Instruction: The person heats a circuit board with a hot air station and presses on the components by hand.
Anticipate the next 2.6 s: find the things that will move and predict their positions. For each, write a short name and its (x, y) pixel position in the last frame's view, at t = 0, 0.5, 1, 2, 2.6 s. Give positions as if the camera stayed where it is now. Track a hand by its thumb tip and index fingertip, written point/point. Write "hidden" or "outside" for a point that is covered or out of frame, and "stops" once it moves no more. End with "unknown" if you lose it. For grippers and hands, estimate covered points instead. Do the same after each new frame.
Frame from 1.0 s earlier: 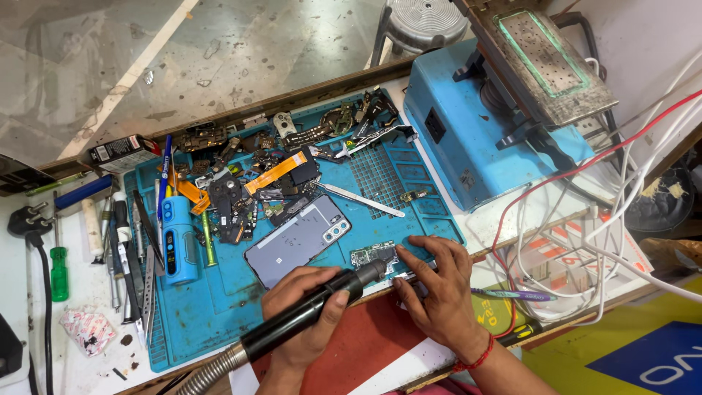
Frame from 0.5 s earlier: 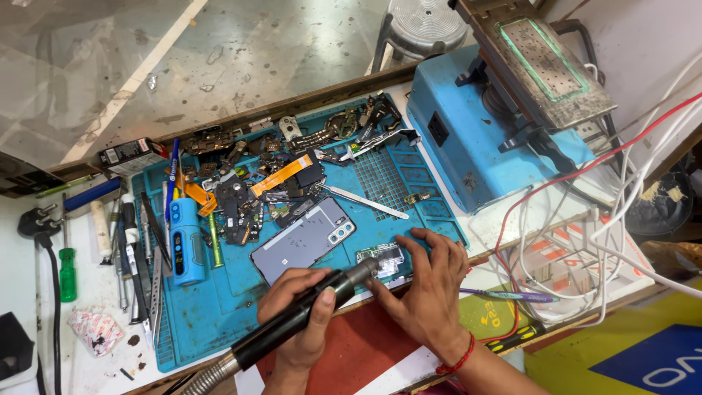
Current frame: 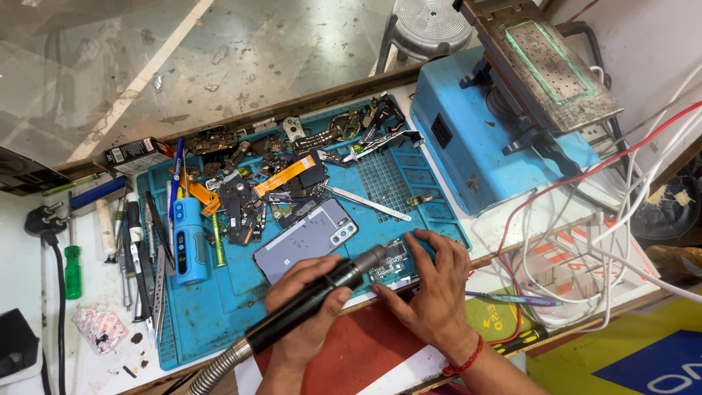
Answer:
black hot air gun with metal hose: (309, 302) (306, 302) (312, 304) (313, 306) (296, 309)
left hand: (346, 289)/(333, 262) (350, 293)/(337, 264) (353, 293)/(340, 268) (348, 293)/(332, 268) (335, 294)/(324, 273)

